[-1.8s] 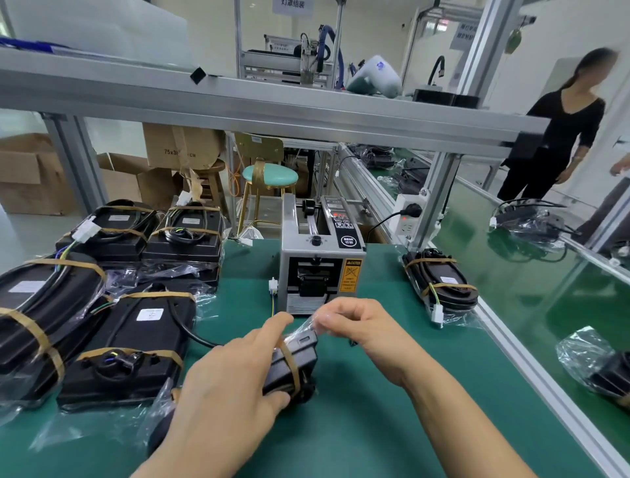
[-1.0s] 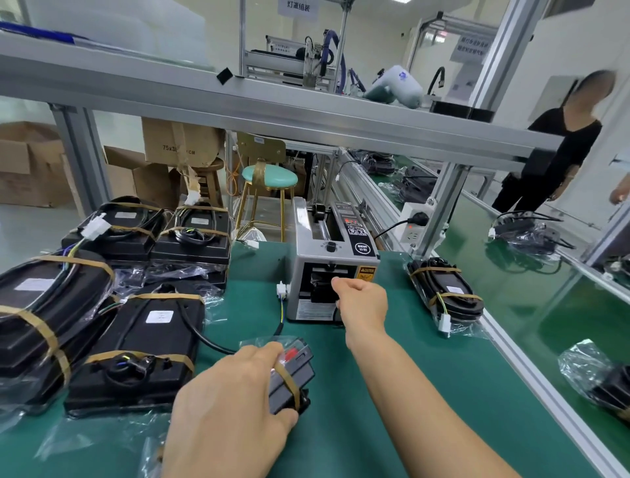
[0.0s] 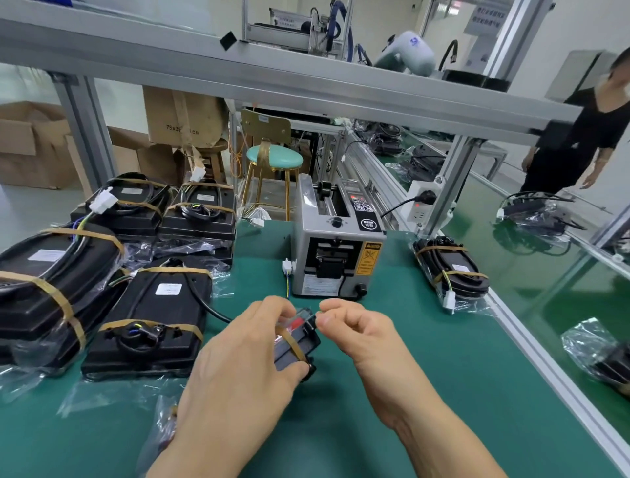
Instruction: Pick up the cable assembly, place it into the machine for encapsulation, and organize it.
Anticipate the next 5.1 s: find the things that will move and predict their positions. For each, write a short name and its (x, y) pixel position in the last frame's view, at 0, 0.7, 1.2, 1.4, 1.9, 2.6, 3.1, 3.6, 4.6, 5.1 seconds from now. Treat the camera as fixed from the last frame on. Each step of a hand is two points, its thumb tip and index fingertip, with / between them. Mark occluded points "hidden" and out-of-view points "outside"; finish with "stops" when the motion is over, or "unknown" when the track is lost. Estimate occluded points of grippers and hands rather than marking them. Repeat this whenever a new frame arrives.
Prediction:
black rectangular lamp with cable and rubber bands: (282, 353) (288, 356) (288, 351) (289, 349) (267, 369) (260, 331) (251, 306) (260, 310) (266, 307) (266, 308)
left hand: (313, 362)/(299, 318) (313, 363)/(312, 325) (312, 363)/(288, 327) (312, 357)/(293, 315) (255, 411)/(241, 306) (277, 390)/(266, 306) (283, 345)/(252, 284) (293, 352)/(262, 290) (290, 339)/(268, 289) (293, 339)/(266, 288)
right hand: (313, 320)/(316, 337) (307, 323)/(307, 339) (308, 314)/(324, 303) (317, 312)/(334, 300) (313, 392)/(305, 288) (288, 344)/(269, 288) (349, 259)/(342, 261) (336, 255)/(341, 259) (278, 296)/(276, 302) (279, 295)/(276, 306)

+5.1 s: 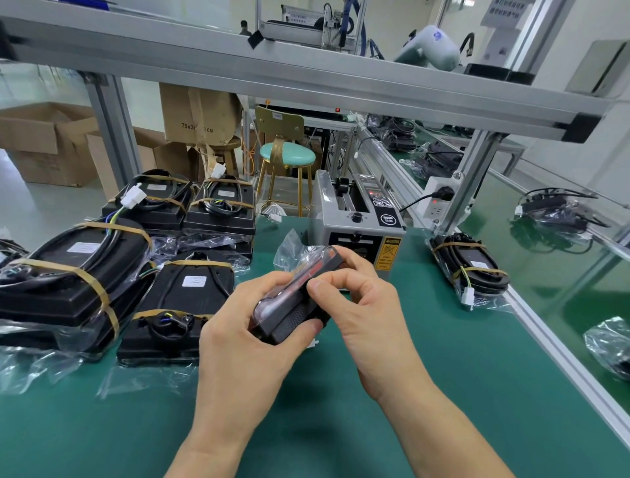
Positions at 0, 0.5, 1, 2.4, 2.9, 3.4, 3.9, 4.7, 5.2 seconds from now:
black rectangular lamp with cable and rubber bands: (295, 299) (295, 298) (292, 299) (287, 314) (284, 327) (291, 327) (284, 331) (273, 345) (269, 347)
left hand: (321, 329)/(296, 278) (322, 330)/(297, 279) (326, 329)/(296, 276) (273, 361)/(244, 290) (293, 374)/(269, 297) (272, 374)/(260, 315) (277, 383)/(262, 320) (295, 377)/(274, 324) (294, 377)/(276, 327)
right hand: (307, 286)/(305, 297) (307, 287)/(301, 296) (305, 291)/(303, 302) (319, 353)/(310, 275) (315, 330)/(294, 293) (371, 263)/(365, 259) (354, 248)/(362, 255) (270, 345)/(268, 360) (269, 349)/(266, 353)

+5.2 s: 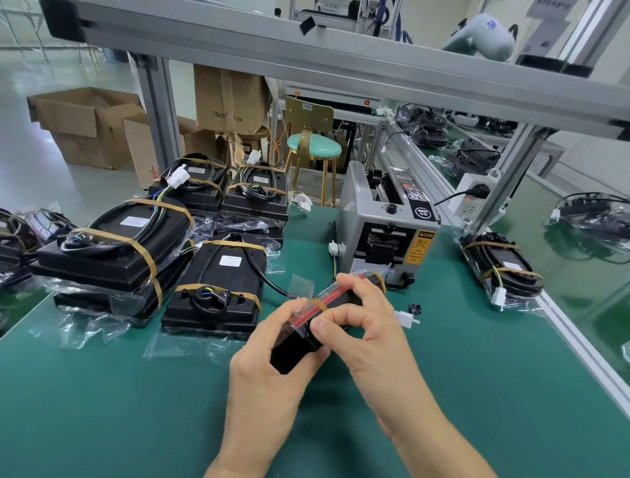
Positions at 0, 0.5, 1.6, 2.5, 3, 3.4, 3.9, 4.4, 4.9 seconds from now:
black rectangular lamp with cable and rubber bands: (307, 325) (311, 323) (323, 313) (348, 304) stops
left hand: (328, 356)/(315, 307) (324, 361)/(314, 310) (309, 354)/(289, 286) (343, 332)/(344, 297) (345, 333)/(346, 290) (346, 335)/(345, 290) (347, 337)/(345, 293) (346, 339)/(345, 296) (347, 339)/(345, 300)
right hand: (307, 326)/(306, 329) (307, 331)/(308, 345) (376, 291)/(361, 274) (387, 237)/(389, 243) (394, 239)/(393, 245) (367, 287)/(367, 297) (364, 290)/(362, 296) (364, 293)/(362, 310) (367, 293)/(364, 309)

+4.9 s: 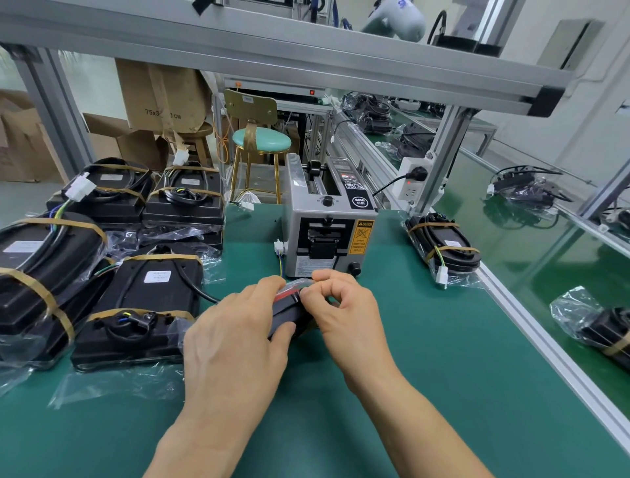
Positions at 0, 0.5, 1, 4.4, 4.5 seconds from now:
black rectangular lamp with cable and rubber bands: (287, 309) (287, 309) (286, 310) (133, 265) (133, 265)
right hand: (304, 294)/(301, 311) (307, 292)/(318, 273) (296, 294)/(317, 268) unknown

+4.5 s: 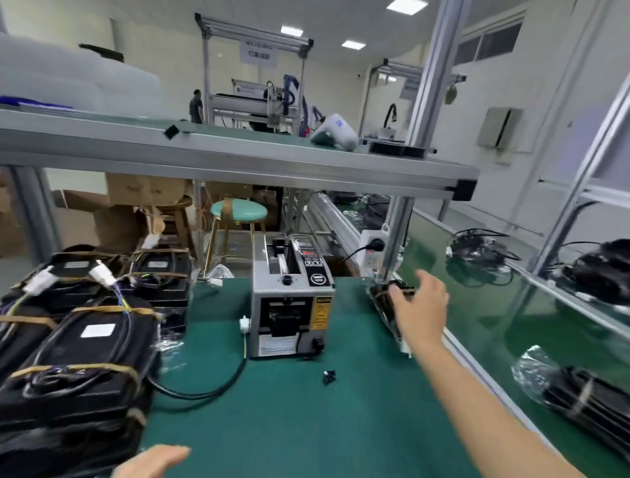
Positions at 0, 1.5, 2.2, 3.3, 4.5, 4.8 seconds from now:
black oval lamp with cable and rubber bands: (392, 307) (222, 426) (230, 433) (218, 408) (228, 411) (228, 413)

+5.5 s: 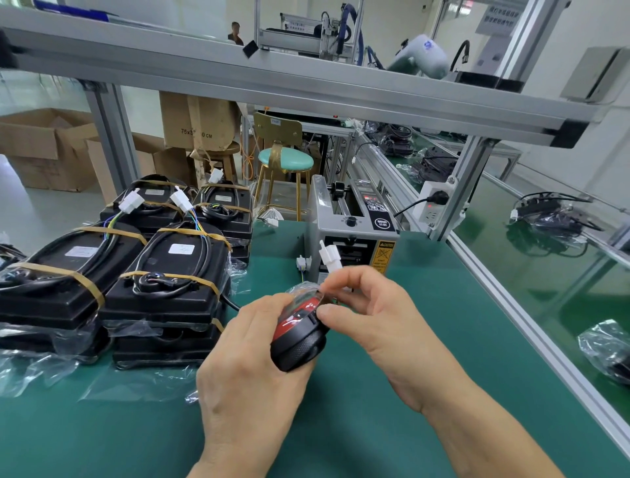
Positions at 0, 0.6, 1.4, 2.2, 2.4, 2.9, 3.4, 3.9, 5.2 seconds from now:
black oval lamp with cable and rubber bands: (297, 332) (296, 332) (309, 329) (291, 346) (294, 345) (291, 345) (288, 346) (275, 349) (278, 349)
left hand: (320, 336)/(297, 296) (322, 345)/(304, 298) (224, 320)/(207, 283) (270, 313)/(274, 305) (286, 350)/(286, 316) (276, 386)/(263, 338) (277, 373)/(263, 337) (281, 371)/(261, 334) (277, 373)/(258, 335)
right hand: (319, 312)/(319, 297) (324, 305)/(322, 284) (334, 357)/(332, 302) (283, 309)/(286, 317) (277, 309)/(286, 320) (368, 261)/(364, 263) (348, 252)/(361, 259) (277, 336)/(276, 345) (273, 347)/(275, 363)

